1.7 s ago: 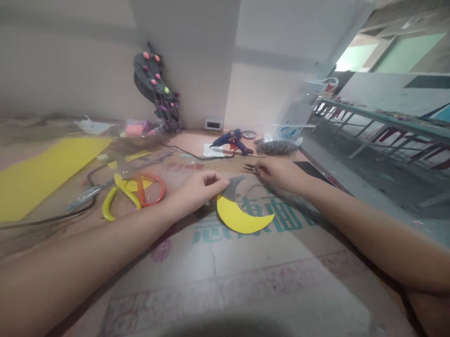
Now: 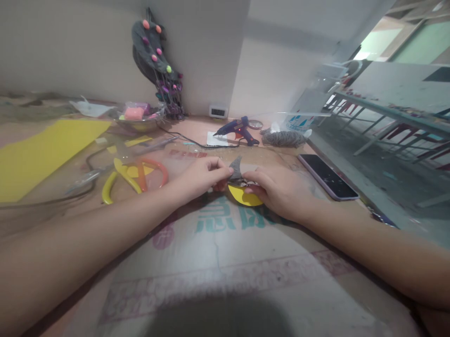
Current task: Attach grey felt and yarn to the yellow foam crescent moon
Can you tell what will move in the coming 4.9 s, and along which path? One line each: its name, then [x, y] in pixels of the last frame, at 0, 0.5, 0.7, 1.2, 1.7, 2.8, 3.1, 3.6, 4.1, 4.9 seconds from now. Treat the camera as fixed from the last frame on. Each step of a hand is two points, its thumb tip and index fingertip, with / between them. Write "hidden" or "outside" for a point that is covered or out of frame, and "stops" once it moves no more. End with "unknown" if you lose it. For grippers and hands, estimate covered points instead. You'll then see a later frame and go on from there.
yellow foam crescent moon with grey yarn wrapping: [240, 195] [240, 194] [240, 195] [240, 194] [240, 198] [240, 199] [241, 199] [251, 199] [254, 196] [253, 195]
small thread snips: [242, 183] [242, 184] [242, 183] [243, 179] [242, 183] [242, 185] [243, 184] [261, 156] [263, 163] [263, 161]
left hand: [234, 171]/[226, 180] [234, 171]/[226, 180] [235, 171]/[227, 179] [233, 170]/[226, 179] [233, 170]/[227, 179] [234, 171]/[225, 181] [234, 171]/[226, 180] [236, 170]/[226, 180] [240, 165]/[228, 175] [237, 165]/[230, 176]
right hand: [245, 186]/[243, 181] [246, 187]/[243, 183] [246, 186]/[243, 180] [247, 182]/[244, 176] [246, 185]/[242, 179] [246, 186]/[242, 180] [245, 186]/[242, 181] [264, 158]/[262, 148] [264, 155]/[258, 161] [245, 180]/[241, 182]

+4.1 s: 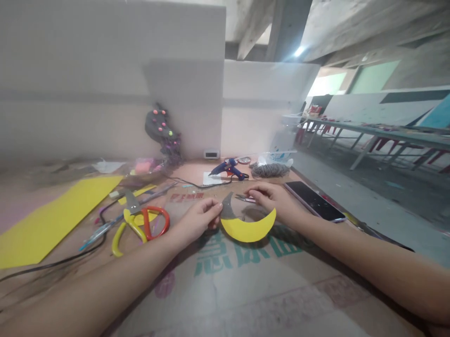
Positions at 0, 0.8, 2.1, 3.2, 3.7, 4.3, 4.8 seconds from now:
yellow foam crescent moon with grey yarn wrapping: [245, 230] [244, 229] [229, 233] [226, 219] [226, 221] [226, 221] [226, 225]
left hand: [228, 204]/[221, 212] [226, 204]/[223, 213] [226, 207]/[220, 219] [220, 197]/[217, 204] [221, 199]/[217, 206] [221, 198]/[214, 212] [223, 202]/[217, 213]
right hand: [249, 191]/[246, 196] [234, 216]/[234, 217] [232, 215]/[233, 214] [243, 220]/[238, 216] [242, 213]/[249, 218] [248, 191]/[246, 190] [235, 175]/[236, 166]

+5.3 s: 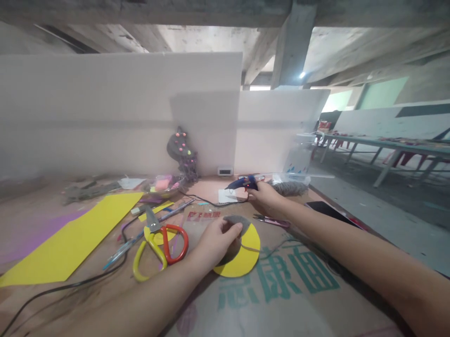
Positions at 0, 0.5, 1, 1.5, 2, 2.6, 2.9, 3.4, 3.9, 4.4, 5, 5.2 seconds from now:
blue hot glue gun: [244, 183] [280, 195] [282, 224] [277, 233] stops
left hand: [242, 225]/[240, 233] [242, 223]/[236, 233] stops
right hand: [246, 190]/[247, 186] [270, 206]/[268, 206] [274, 232]/[273, 236] [270, 241]/[273, 241] [269, 245]/[274, 244] [268, 244]/[272, 243] [268, 245]/[273, 246] [268, 245]/[272, 242] stops

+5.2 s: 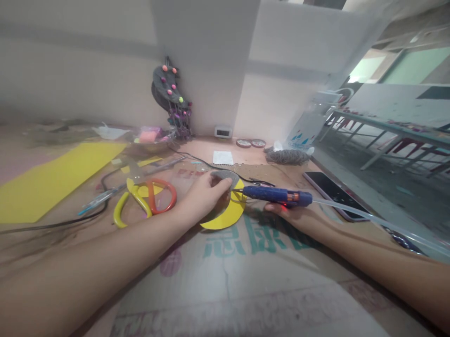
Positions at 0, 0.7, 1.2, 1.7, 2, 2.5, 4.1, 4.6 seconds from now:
blue hot glue gun: [276, 195] [278, 192] [279, 189] [279, 188] [277, 187] [295, 155] [236, 148] [238, 147]
left hand: [231, 180]/[228, 189] [232, 180]/[232, 184] [231, 179]/[230, 185] [233, 179]/[231, 184] [234, 180]/[233, 183] [233, 181]/[233, 186] [234, 185]/[237, 187] [235, 185]/[236, 190]
right hand: [261, 203]/[262, 200] [264, 199]/[262, 196] [266, 197]/[263, 193] [267, 193]/[264, 193] [267, 194]/[266, 195] [286, 160]/[277, 176] [239, 151]/[240, 149] [242, 156]/[243, 151]

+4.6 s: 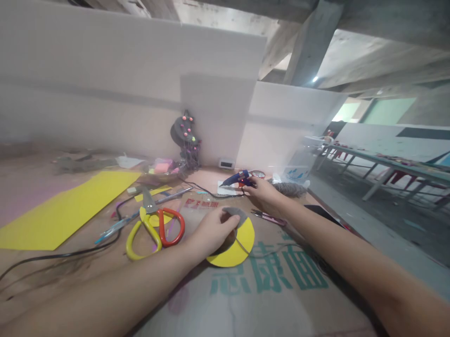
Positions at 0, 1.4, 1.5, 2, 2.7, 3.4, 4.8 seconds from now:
blue hot glue gun: [240, 179] [238, 179] [238, 178] [239, 170] [230, 175] [238, 177] [240, 177]
right hand: [244, 188]/[244, 182] [249, 187]/[247, 176] [244, 186]/[241, 178] [241, 177]/[240, 175] [232, 180]/[233, 178] [247, 186]/[248, 181] [263, 216]/[262, 222]

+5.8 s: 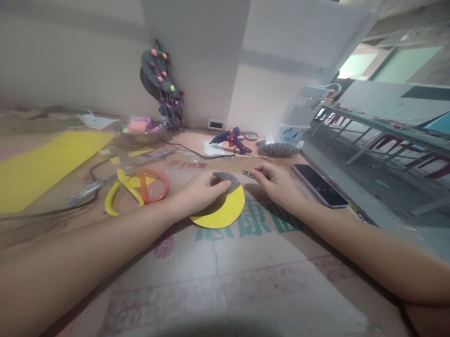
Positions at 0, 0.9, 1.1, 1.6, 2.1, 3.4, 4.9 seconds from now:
right hand: [252, 172]/[251, 178] [250, 173]/[245, 170] [249, 175]/[244, 171] [248, 176]/[244, 171] [248, 177]/[244, 170] [249, 176]/[244, 170] [245, 181]/[246, 184]

